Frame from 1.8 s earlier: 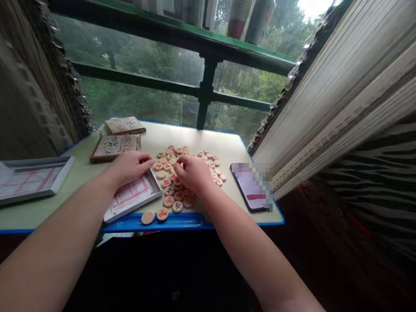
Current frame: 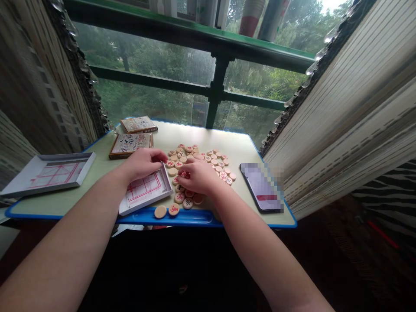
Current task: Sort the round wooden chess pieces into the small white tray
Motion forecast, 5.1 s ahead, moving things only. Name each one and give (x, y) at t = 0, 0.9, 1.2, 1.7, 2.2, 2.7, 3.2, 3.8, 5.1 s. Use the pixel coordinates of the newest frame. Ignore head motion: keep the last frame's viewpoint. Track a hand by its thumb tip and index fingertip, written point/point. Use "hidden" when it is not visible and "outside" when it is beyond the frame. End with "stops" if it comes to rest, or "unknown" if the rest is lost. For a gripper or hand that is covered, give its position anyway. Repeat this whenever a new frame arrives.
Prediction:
round wooden chess piece with red character: hidden hidden hidden hidden (171, 172) (166, 165) (164, 166) (161, 167) (160, 170)
left hand: (162, 164)/(168, 162) (161, 165)/(164, 159) (158, 165)/(159, 162) (158, 166)/(161, 169) stops
right hand: (178, 178)/(179, 177) (182, 175)/(179, 173) (173, 180)/(179, 178) (174, 175)/(178, 175) (167, 172)/(175, 172) (164, 165)/(169, 165) (162, 163)/(169, 166) (161, 168)/(163, 171) (161, 176)/(160, 169)

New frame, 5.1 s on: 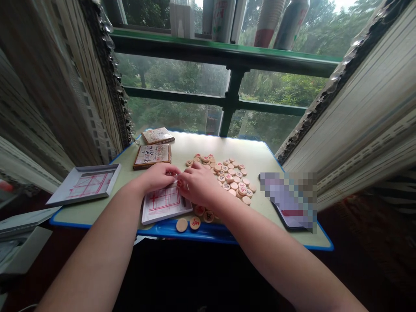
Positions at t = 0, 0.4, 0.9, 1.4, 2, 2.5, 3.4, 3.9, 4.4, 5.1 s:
small white tray with red grid sheet: (166, 202) (164, 204) (162, 201) (158, 202) (157, 197) stops
round wooden chess piece with red character: (195, 223) (195, 223) (195, 223) (195, 223) (195, 223) (195, 223) (195, 223) (195, 223) (194, 220) (191, 179)
left hand: (175, 179)/(181, 179) (176, 182)/(181, 181) (173, 180)/(180, 181) (173, 181)/(181, 182) (183, 184)/(183, 181) (182, 180)/(176, 175) (180, 182)/(179, 180) (173, 186)/(176, 176) stops
right hand: (180, 188)/(179, 181) (178, 186)/(184, 179) (181, 186)/(183, 182) (179, 182)/(183, 181) (201, 171)/(202, 170) (207, 189)/(207, 186) (193, 189)/(193, 187) (200, 211)/(199, 205) (196, 222)/(190, 224) (189, 181)/(186, 177)

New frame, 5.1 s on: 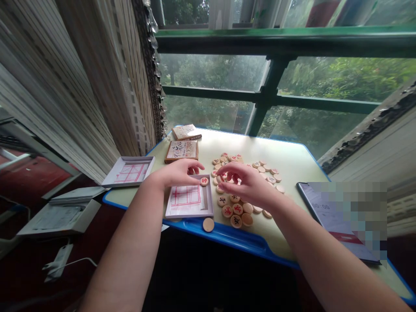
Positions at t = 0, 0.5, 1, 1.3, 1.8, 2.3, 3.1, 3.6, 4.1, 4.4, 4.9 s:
round wooden chess piece with red character: (222, 180) (217, 173) (215, 175) (207, 187) (207, 191) (204, 193) stops
round wooden chess piece with red character: hidden hidden hidden hidden hidden hidden (223, 181) (217, 169) (217, 168) (217, 170) (215, 168)
left hand: (202, 182)/(204, 170) (215, 180)/(216, 179) (213, 179)/(213, 180) (209, 190)/(202, 191) (208, 194)/(196, 193) (209, 185)/(199, 187) (208, 167)/(202, 171) (215, 176)/(218, 169) (215, 175)/(218, 168) (216, 173)/(218, 170) (214, 168)/(212, 166)
right hand: (220, 183)/(217, 177) (221, 182)/(221, 179) (223, 178)/(217, 170) (244, 164)/(237, 163) (242, 166)/(237, 168) (221, 180)/(218, 178) (220, 183)/(220, 181) (221, 173)/(217, 174) (218, 175)/(219, 168) stops

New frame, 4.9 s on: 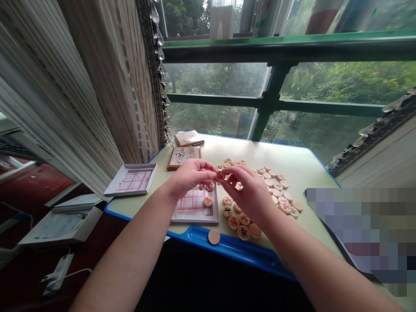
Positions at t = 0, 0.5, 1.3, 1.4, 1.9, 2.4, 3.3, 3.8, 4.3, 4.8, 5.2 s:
round wooden chess piece with red character: hidden hidden hidden hidden hidden hidden hidden hidden hidden (236, 186) (219, 187)
left hand: (218, 175)/(216, 173) (208, 168)/(209, 168) (208, 169)/(207, 173) (209, 169)/(207, 174) (209, 170)/(207, 174) (209, 170)/(207, 175) (212, 175)/(210, 178) (213, 176)/(210, 179) (211, 188)/(214, 181) (210, 204)/(215, 182) (209, 199)/(214, 183)
right hand: (221, 181)/(220, 175) (230, 186)/(221, 172) (231, 186)/(233, 187) (232, 186)/(234, 185) (238, 186)/(232, 186) (259, 187)/(252, 189) (235, 185)/(242, 189) (235, 187)/(235, 184) (236, 188)/(234, 186) (237, 188)/(236, 186) (216, 191)/(218, 189)

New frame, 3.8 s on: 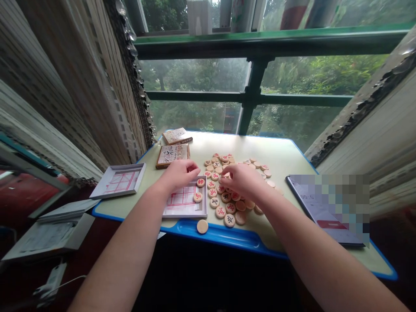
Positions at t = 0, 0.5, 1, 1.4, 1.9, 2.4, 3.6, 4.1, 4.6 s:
round wooden chess piece with red character: hidden hidden (224, 178) (207, 180) (204, 187) (204, 187) (202, 190) (193, 187) (193, 187)
round wooden chess piece with plain back: (202, 226) (202, 226) (202, 226) (202, 226) (202, 226) (202, 226) (202, 226) (202, 223) (207, 212)
left hand: (200, 170)/(198, 173) (199, 181)/(202, 175) (198, 197)/(203, 176) (197, 192)/(203, 177) (196, 190)/(202, 177) (192, 185)/(202, 177) (200, 194)/(202, 176) (189, 188)/(188, 179) (191, 181)/(188, 178)
right hand: (221, 179)/(222, 176) (222, 180)/(221, 178) (223, 180)/(223, 178) (203, 184)/(205, 182) (203, 187)/(205, 185) (202, 185)/(201, 185) (206, 188)/(208, 190) (202, 221)/(217, 221) (213, 210)/(215, 214)

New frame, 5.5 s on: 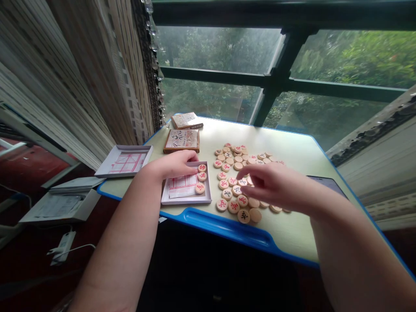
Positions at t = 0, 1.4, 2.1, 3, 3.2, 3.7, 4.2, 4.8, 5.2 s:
round wooden chess piece with red character: hidden hidden hidden (254, 202) (244, 187) (204, 172) stops
left hand: (200, 171)/(196, 167) (201, 169)/(197, 167) (202, 169)/(197, 167) (200, 170)/(198, 167) (200, 175)/(200, 171) (205, 178)/(200, 170) (203, 182)/(199, 170) (204, 179)/(199, 170) (208, 173)/(202, 172)
right hand: (244, 187)/(238, 181) (252, 207)/(253, 200) (268, 207)/(268, 206) (253, 202)/(254, 203) (248, 194)/(245, 192) (207, 176)/(205, 175) (203, 177)/(206, 174) (208, 171)/(202, 168) (257, 176)/(248, 174)

